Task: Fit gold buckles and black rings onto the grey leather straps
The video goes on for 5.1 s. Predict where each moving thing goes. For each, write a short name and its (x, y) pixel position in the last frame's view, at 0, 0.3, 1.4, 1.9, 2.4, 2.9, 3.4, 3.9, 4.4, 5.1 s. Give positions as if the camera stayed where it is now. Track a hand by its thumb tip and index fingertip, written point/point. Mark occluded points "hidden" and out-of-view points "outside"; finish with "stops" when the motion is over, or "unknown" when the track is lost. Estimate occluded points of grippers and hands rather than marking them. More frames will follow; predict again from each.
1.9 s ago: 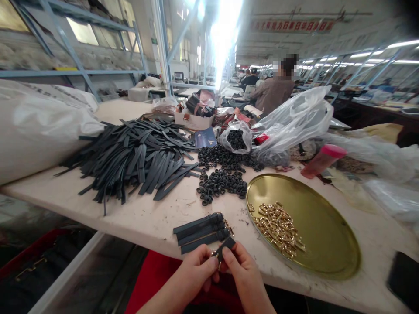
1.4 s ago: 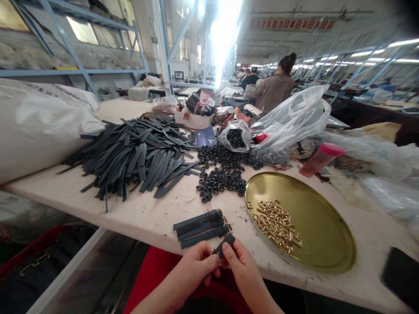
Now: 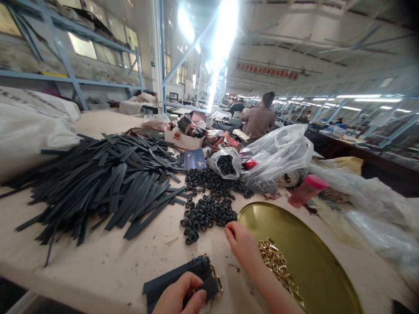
grey leather strap: (199, 292) (196, 273) (204, 310) (204, 305) (201, 299) (201, 307) outside outside outside outside
gold buckle: hidden hidden hidden hidden hidden (201, 305) outside outside outside outside
black ring: (227, 227) (223, 221) outside (210, 308) (208, 294) (207, 304) outside outside outside outside
right hand: (225, 232)/(225, 238) (224, 223)/(223, 227) outside/(205, 292) (216, 299)/(214, 272) (213, 290)/(208, 280) (215, 303)/(208, 288) outside outside outside outside

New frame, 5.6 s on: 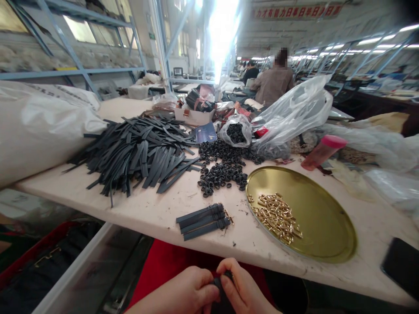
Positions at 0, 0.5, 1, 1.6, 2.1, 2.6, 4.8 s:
grey leather strap: (219, 283) (209, 208) (201, 198) stops
gold buckle: (229, 273) (216, 206) hidden hidden hidden hidden hidden
black ring: (217, 283) (210, 205) (209, 205) hidden hidden hidden hidden
grey leather strap: hidden hidden (166, 173) (206, 219) (218, 214) (218, 214) hidden
black ring: hidden hidden hidden (226, 188) (229, 199) (224, 207) hidden
left hand: (214, 291)/(218, 306) (200, 202)/(198, 205) (171, 166)/(171, 167) (200, 243)/(212, 228) (213, 226)/(218, 232) (215, 219)/(217, 228) unknown
right hand: (222, 277)/(216, 278) (212, 211)/(211, 207) (212, 209)/(215, 198) (228, 192)/(226, 193) (229, 197)/(231, 204) (224, 207)/(224, 207) (257, 203)/(257, 205)

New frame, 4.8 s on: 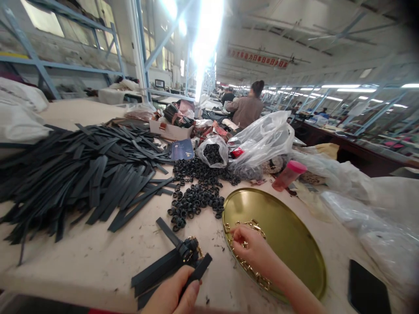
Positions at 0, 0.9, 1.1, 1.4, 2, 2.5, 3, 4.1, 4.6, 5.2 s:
grey leather strap: hidden (177, 305) (177, 306) (179, 300) (180, 294) (186, 310) outside outside outside (189, 286)
gold buckle: (232, 232) outside outside outside (190, 312) (202, 293) outside outside outside hidden
right hand: (235, 242)/(235, 245) outside outside outside/(189, 299) outside (204, 301)/(204, 289) outside (196, 310)/outside outside unknown

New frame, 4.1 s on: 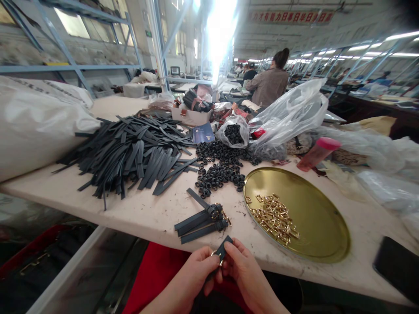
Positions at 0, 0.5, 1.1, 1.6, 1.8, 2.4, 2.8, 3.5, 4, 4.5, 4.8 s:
grey leather strap: (222, 250) (222, 253) (218, 228) (214, 212) (214, 211) (205, 216) (206, 219) (209, 237) (204, 259) (211, 264) (217, 267)
gold buckle: (216, 256) (216, 260) hidden hidden hidden hidden hidden (212, 237) (220, 252) (232, 253) (235, 256)
black ring: hidden hidden hidden (233, 183) (238, 189) (224, 186) (213, 214) (216, 235) (217, 261) (215, 262) (218, 267)
right hand: (223, 242)/(223, 250) (220, 255)/(220, 260) unknown

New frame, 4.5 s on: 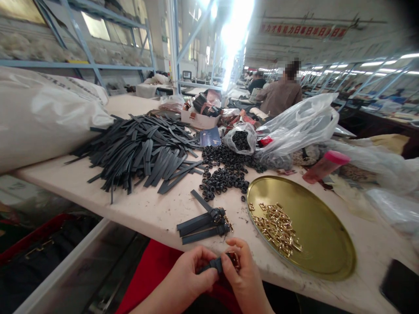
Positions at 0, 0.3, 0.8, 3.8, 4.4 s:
grey leather strap: (212, 266) (218, 270) (219, 278) hidden hidden
black ring: (217, 265) (219, 270) (219, 275) hidden hidden
grey leather strap: hidden hidden hidden (164, 178) (157, 204)
left hand: (218, 276)/(217, 267) (221, 279)/(220, 271) (221, 281)/(221, 274) (164, 179)/(164, 182) (155, 189)/(147, 191)
right hand: (223, 254)/(225, 252) (221, 258)/(225, 264) (224, 272)/(222, 280) (208, 227)/(204, 219) (211, 195)/(206, 193)

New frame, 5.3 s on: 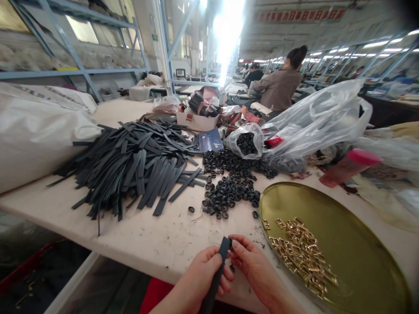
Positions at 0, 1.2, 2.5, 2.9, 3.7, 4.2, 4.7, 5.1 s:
grey leather strap: (217, 273) hidden (245, 265) (248, 285) (245, 304) (224, 268) (214, 248) (217, 250)
gold buckle: hidden (278, 225) (240, 264) (239, 290) (235, 301) (218, 264) (218, 268) (217, 272)
black ring: hidden hidden hidden hidden hidden hidden (232, 205) (228, 240)
right hand: (233, 242)/(230, 239) (278, 217)/(281, 216) (249, 264)/(242, 257) (251, 285)/(241, 289) (241, 308)/(242, 313) (234, 257)/(231, 275) (234, 207)/(230, 210) (230, 234)/(227, 242)

